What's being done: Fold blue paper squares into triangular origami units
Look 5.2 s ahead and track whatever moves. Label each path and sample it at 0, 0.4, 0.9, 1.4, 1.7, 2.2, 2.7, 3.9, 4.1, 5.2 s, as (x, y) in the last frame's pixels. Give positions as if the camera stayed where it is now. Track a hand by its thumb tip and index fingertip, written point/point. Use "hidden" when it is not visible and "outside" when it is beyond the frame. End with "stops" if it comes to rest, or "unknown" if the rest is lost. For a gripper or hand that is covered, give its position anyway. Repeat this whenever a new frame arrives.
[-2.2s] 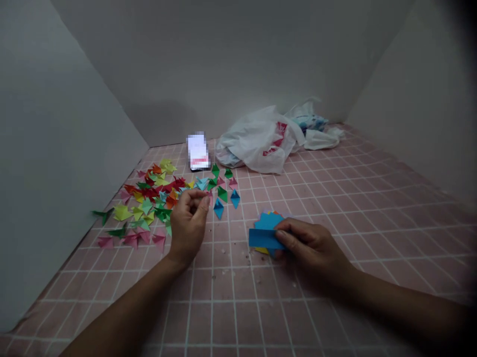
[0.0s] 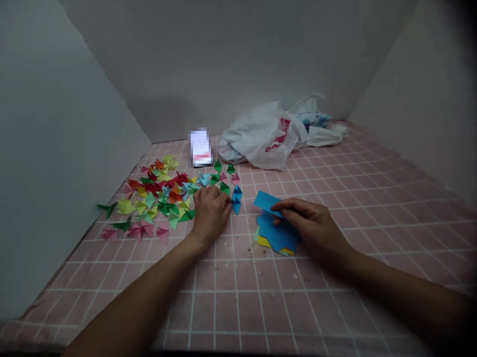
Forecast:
blue paper sheet folded into a strip: (269, 204) (273, 198) (265, 214) (272, 210) (271, 211) (271, 212) (265, 217) (265, 218) (265, 219) (274, 208)
blue triangular origami unit: (236, 204) (236, 205) (261, 228) (267, 221) (266, 222) (267, 224) (266, 229) (264, 232) (265, 232) (226, 209)
left hand: (229, 203)/(230, 204) (230, 204)/(232, 199) (251, 222)/(253, 223) (256, 228)/(260, 225) (257, 228)/(259, 222) (255, 227)/(260, 226) (256, 226)/(261, 230) (260, 226)/(252, 239) (262, 229)/(254, 239) (216, 205)/(214, 214)
right hand: (278, 209)/(272, 210) (279, 206)/(273, 206) (269, 227)/(263, 226) (274, 219)/(273, 225) (275, 223)/(271, 227) (275, 224)/(271, 229) (273, 233)/(271, 242) unknown

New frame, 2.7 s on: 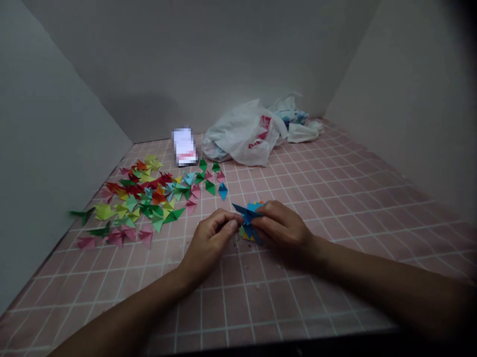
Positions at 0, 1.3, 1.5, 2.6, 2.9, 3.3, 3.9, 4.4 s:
blue paper sheet folded into a strip: (248, 212) (248, 213) (248, 213) (255, 203) (255, 204) (254, 206) (258, 217) (257, 217)
blue triangular origami unit: (248, 223) (246, 226) (247, 226) (211, 207) (211, 203) stops
left hand: (239, 222)/(245, 225) (243, 221)/(236, 234) (244, 224)/(238, 234) (201, 204)/(200, 213) (201, 200)/(203, 203) (205, 200)/(209, 194) (209, 202)/(210, 201) (204, 200)/(206, 200)

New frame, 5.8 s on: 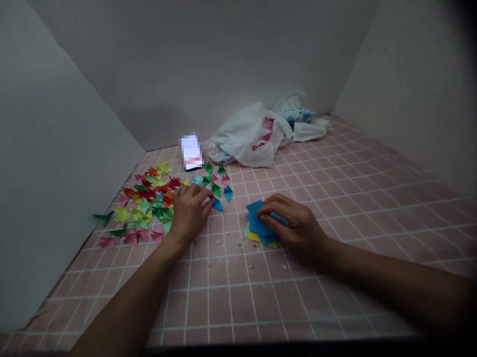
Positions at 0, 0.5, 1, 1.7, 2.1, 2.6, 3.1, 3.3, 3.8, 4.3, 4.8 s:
blue triangular origami unit: (217, 203) (217, 203) (217, 204) (217, 204) (218, 205) (217, 204) (217, 203) (219, 206) (222, 207) (252, 232) (254, 229)
left hand: (208, 199)/(212, 198) (208, 199)/(212, 198) (209, 197)/(212, 196) (209, 200)/(211, 201) (209, 201)/(211, 202) (202, 200)/(209, 201) (206, 200)/(213, 200) (208, 202)/(213, 202) (217, 204)/(219, 206) (246, 224)/(248, 227) (245, 221)/(247, 222)
right hand: (263, 215)/(260, 221) (263, 215)/(260, 221) (262, 215)/(261, 222) (263, 215)/(260, 221) (262, 215)/(260, 221) (265, 211)/(262, 217) (264, 211)/(262, 218) (264, 211)/(262, 217) (264, 211)/(261, 216) (254, 225)/(256, 231) (257, 223)/(258, 227)

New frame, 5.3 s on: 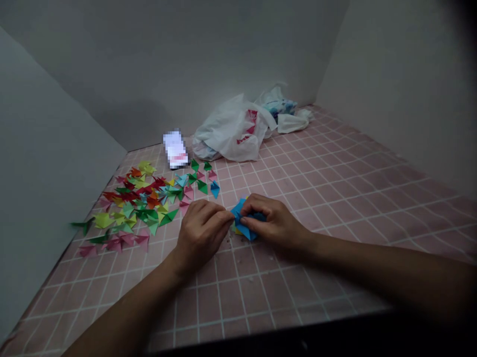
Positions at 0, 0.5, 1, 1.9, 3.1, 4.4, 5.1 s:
left hand: (230, 217)/(232, 219) (233, 219)/(235, 220) (229, 218)/(231, 222) (234, 220)/(238, 222) (237, 222)/(230, 232) (236, 218)/(230, 225) (233, 223)/(226, 228)

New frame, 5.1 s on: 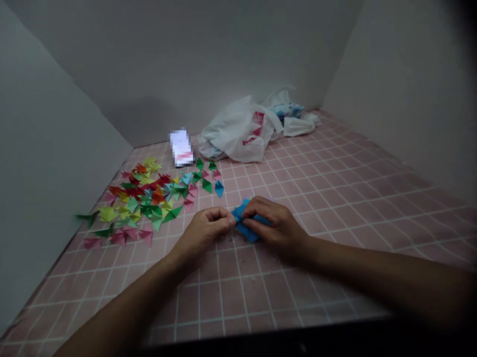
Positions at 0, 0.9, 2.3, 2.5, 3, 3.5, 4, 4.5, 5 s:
blue paper sheet folded into a strip: (245, 222) (246, 223) (252, 211) stops
blue triangular origami unit: (239, 225) (239, 225) (206, 202) (203, 201) (206, 203) stops
left hand: (238, 221)/(230, 226) (238, 220)/(233, 226) (199, 198)/(198, 207) (197, 197)/(196, 206) (198, 196)/(200, 195) (196, 200)/(201, 198) (199, 201)/(202, 200) (202, 199)/(201, 196) (204, 198)/(203, 191)
right hand: (244, 219)/(244, 225) (245, 219)/(246, 227) (255, 204)/(248, 201) stops

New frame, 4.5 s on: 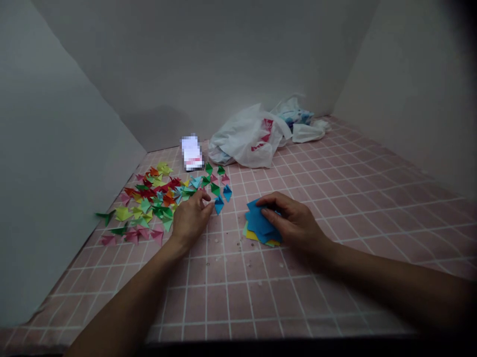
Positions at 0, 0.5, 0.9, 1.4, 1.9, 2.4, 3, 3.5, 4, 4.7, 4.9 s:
blue paper sheet folded into a strip: (259, 216) (259, 216) (257, 226) (250, 233) (248, 239) (247, 240) (245, 242) (246, 240) (245, 238) (244, 241) (245, 242)
left hand: (211, 203)/(210, 199) (213, 201)/(212, 195) (251, 223)/(245, 227) (248, 227)/(242, 230) (249, 229)/(242, 227) (243, 229)/(241, 227) (239, 229)/(242, 230) (249, 225)/(247, 229) (251, 226)/(244, 233) (250, 228)/(239, 234) (251, 229)/(240, 235)
right hand: (263, 211)/(256, 207) (261, 211)/(256, 207) (258, 219)/(256, 207) (251, 226)/(256, 227) (252, 228)/(256, 225) (257, 228)/(256, 226) (258, 232)/(258, 229) (259, 230)/(260, 227) (257, 230)/(258, 225) (248, 225)/(253, 230) (248, 228)/(255, 234)

